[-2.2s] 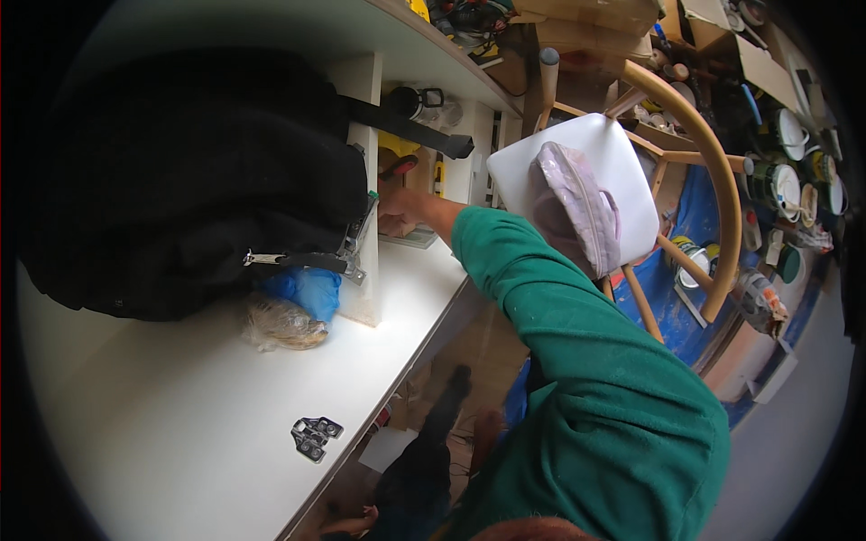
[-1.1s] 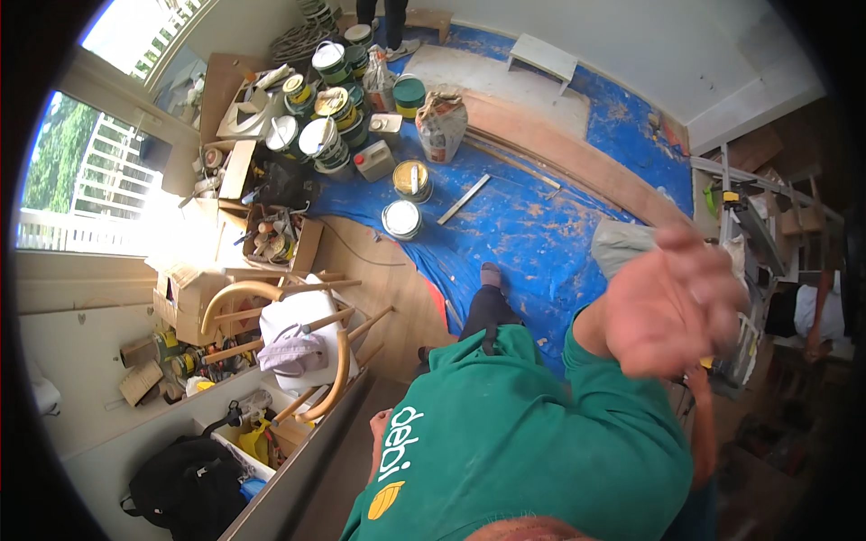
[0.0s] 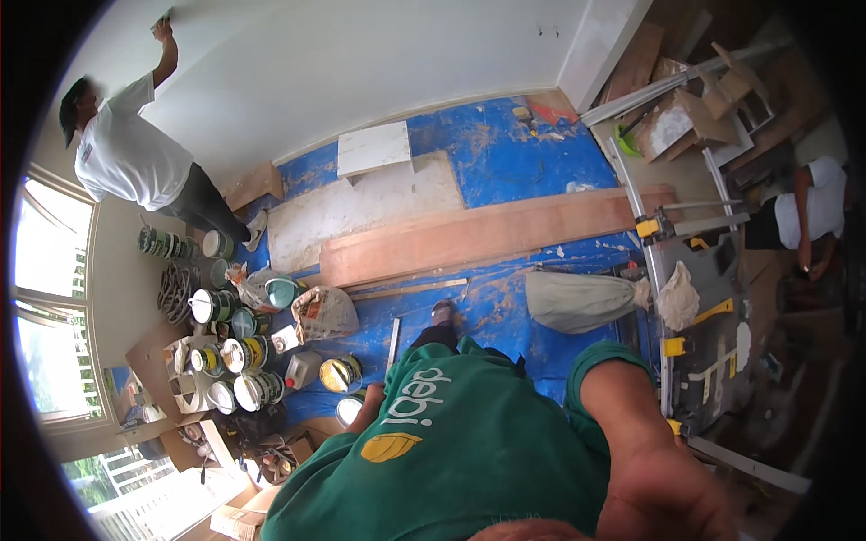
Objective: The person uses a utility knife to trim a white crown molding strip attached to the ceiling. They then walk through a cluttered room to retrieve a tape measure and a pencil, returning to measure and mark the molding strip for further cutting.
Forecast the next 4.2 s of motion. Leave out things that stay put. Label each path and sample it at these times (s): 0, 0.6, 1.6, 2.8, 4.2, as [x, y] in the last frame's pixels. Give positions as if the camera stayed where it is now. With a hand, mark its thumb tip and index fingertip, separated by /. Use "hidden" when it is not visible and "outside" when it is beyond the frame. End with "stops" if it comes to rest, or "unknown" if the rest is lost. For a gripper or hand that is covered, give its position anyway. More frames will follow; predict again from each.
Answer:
left hand: [392, 387]/[388, 384] [413, 238]/[411, 241] [454, 133]/[452, 137] [601, 77]/[597, 78] [721, 146]/[717, 144]

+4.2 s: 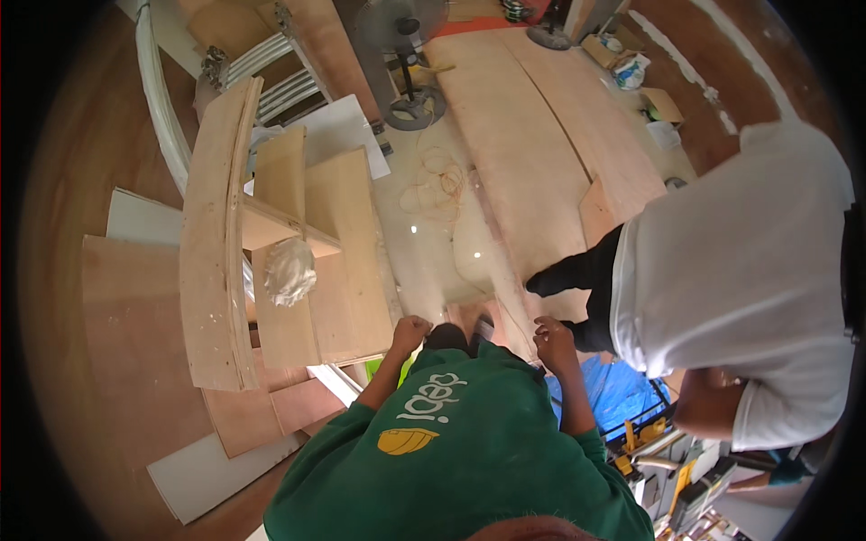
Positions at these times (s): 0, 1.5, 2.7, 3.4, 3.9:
left hand: [432, 329]/[427, 331] [455, 98]/[453, 103] [483, 19]/[483, 22] outside outside
right hand: [539, 337]/[538, 322] [555, 88]/[559, 91] [569, 70]/[567, 74] [595, 42]/[595, 44] [573, 38]/[575, 38]

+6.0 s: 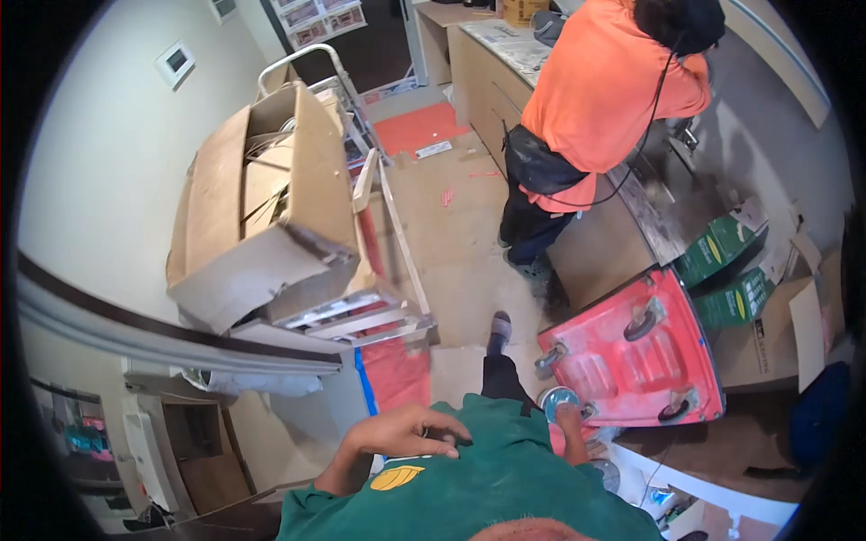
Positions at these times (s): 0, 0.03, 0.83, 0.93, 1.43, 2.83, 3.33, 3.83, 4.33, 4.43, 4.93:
left hand: [457, 455]/[467, 439] [462, 434]/[471, 419] [478, 212]/[476, 208] [471, 203]/[469, 200] [424, 172]/[421, 173] [399, 83]/[399, 85] [414, 96]/[413, 98] [425, 89]/[423, 91] [454, 75]/[453, 78] [455, 69]/[454, 72] [435, 24]/[432, 34]
right hand: [555, 409]/[555, 407] [557, 398]/[557, 396] [492, 161]/[489, 161] [487, 140]/[485, 140] [480, 104]/[485, 103] [469, 65]/[474, 64] [460, 135]/[463, 138] [442, 159]/[445, 164] [415, 142]/[413, 147] [415, 142]/[413, 147] [446, 134]/[447, 137]

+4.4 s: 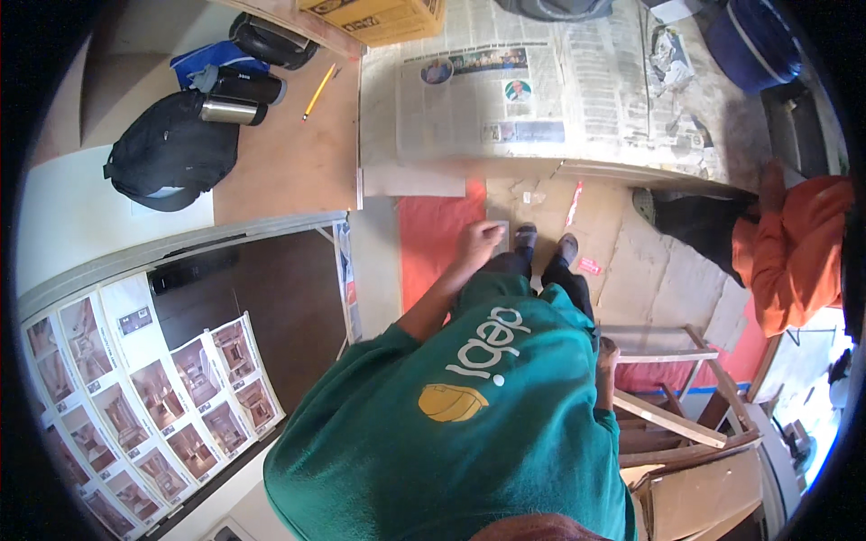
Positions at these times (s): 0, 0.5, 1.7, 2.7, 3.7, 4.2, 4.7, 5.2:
left hand: [500, 230]/[501, 232] [311, 218]/[325, 222] [281, 199]/[296, 195] [286, 202]/[303, 196] [290, 198]/[302, 195] [303, 212]/[313, 216] [319, 162]/[311, 148] [331, 152]/[326, 136]
right hand: [599, 336]/[598, 336] [605, 288]/[605, 287] [382, 215]/[384, 188] [463, 203]/[467, 206] [438, 202]/[438, 203] [473, 275]/[481, 272] [471, 280]/[479, 278] [483, 333]/[488, 333]

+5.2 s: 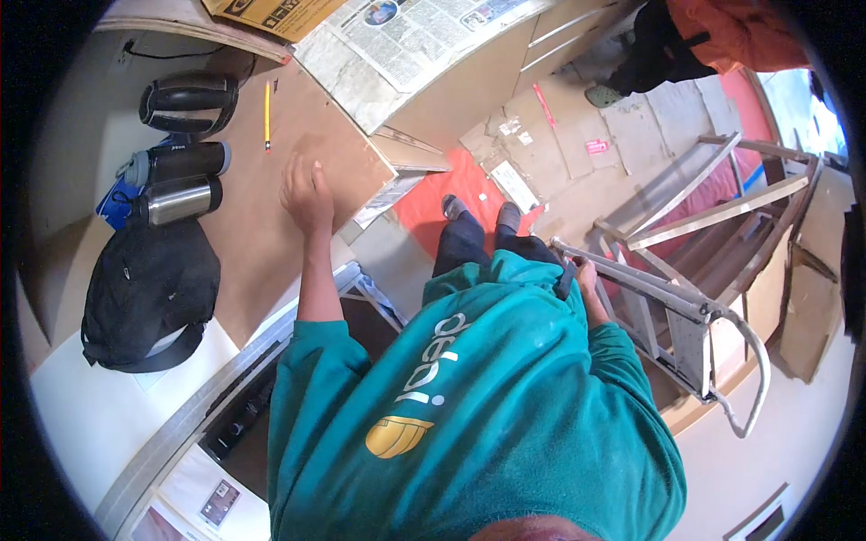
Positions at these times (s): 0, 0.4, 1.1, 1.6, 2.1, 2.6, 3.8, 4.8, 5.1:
left hand: [317, 164]/[301, 154] [317, 163]/[300, 154] [316, 163]/[299, 154] [313, 168]/[297, 157] [308, 164]/[292, 161] [359, 120]/[348, 115] [778, 96]/[774, 89] [766, 51]/[763, 49] unknown
right hand: [571, 259]/[573, 256] [562, 253]/[563, 249] [561, 257]/[561, 250] [573, 258]/[574, 258] [573, 268]/[572, 268] [596, 220]/[593, 224] [737, 132]/[736, 128] [771, 152]/[768, 153] [784, 144]/[782, 147]

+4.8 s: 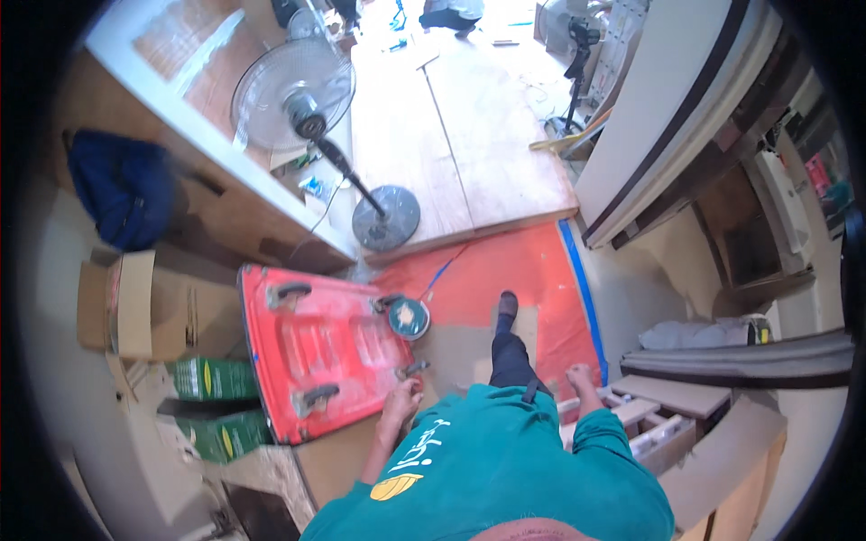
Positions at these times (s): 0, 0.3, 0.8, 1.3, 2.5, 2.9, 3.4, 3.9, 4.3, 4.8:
left hand: [421, 394]/[417, 384] [433, 300]/[430, 294] [456, 151]/[459, 152] [442, 76]/[446, 78] [338, 50]/[338, 52] [337, 21]/[337, 24] [325, 4]/[325, 5] outside outside outside
right hand: [566, 371]/[566, 371] [562, 316]/[565, 317] [508, 159]/[510, 160] [528, 103]/[532, 109] [423, 27]/[426, 31] [401, 13]/[404, 16] outside/[352, 1] outside outside outside

